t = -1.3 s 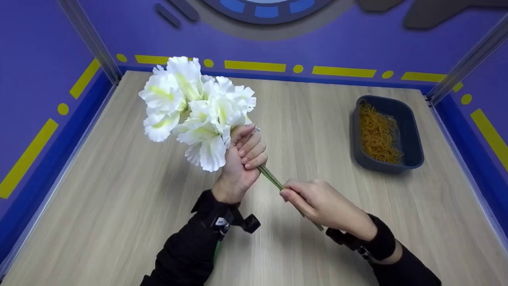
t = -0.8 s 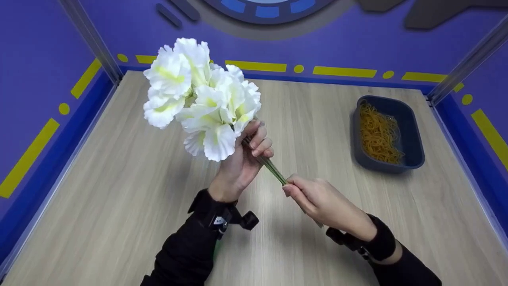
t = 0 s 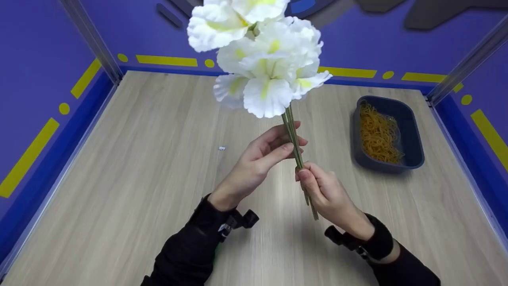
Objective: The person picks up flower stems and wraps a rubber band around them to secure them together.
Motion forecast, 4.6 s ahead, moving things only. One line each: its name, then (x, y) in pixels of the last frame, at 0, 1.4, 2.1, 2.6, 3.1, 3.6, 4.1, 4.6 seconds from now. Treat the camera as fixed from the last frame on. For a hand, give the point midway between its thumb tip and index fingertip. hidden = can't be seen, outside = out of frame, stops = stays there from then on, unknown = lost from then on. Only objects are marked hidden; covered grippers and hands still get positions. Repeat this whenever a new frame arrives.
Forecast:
bunch of white flowers with green stems: (283, 103) (290, 112) (280, 130) (279, 140) stops
left hand: (299, 139) (292, 144) (286, 157) stops
right hand: (301, 180) (292, 176) (288, 179) (284, 188) (286, 198) (286, 201) (286, 196) (286, 196)

